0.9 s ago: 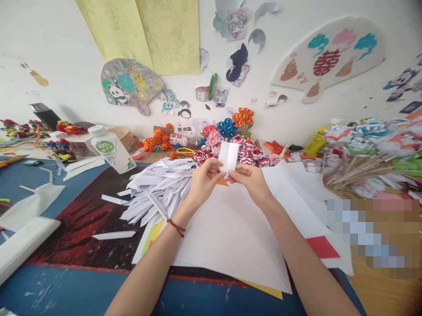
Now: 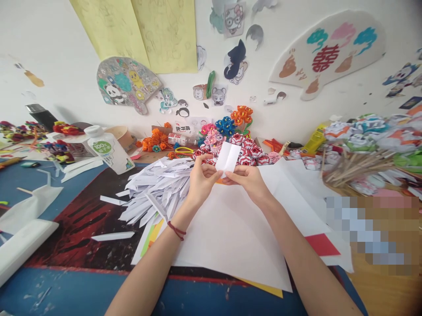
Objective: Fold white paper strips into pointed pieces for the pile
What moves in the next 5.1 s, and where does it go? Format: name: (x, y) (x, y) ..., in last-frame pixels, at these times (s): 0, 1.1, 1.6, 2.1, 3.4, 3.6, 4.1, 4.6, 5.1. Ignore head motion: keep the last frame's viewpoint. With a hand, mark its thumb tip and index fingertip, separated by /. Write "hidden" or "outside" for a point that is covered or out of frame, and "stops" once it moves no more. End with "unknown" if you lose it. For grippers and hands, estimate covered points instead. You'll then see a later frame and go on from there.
small folded white paper strip: (228, 159) (231, 162) (230, 161) (235, 159) (234, 166) (226, 177) stops
left hand: (225, 171)/(214, 158) (228, 174)/(221, 167) (225, 170)/(223, 176) (229, 172)/(227, 180) (222, 171)/(223, 176) (217, 168)/(218, 169) (219, 168)/(223, 165) (222, 168)/(221, 171) (224, 169)/(221, 173)
right hand: (227, 172)/(225, 173) (227, 175)/(225, 174) (228, 175)/(226, 174) (231, 171)/(229, 173) (229, 169)/(226, 168) (222, 179)/(220, 181) (222, 174)/(223, 180) (223, 176)/(226, 183) (223, 174)/(222, 177)

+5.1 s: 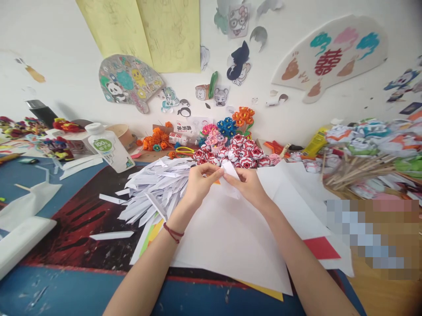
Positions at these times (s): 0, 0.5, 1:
right hand: (225, 175)/(223, 178) (226, 175)/(227, 182) (228, 175)/(234, 185)

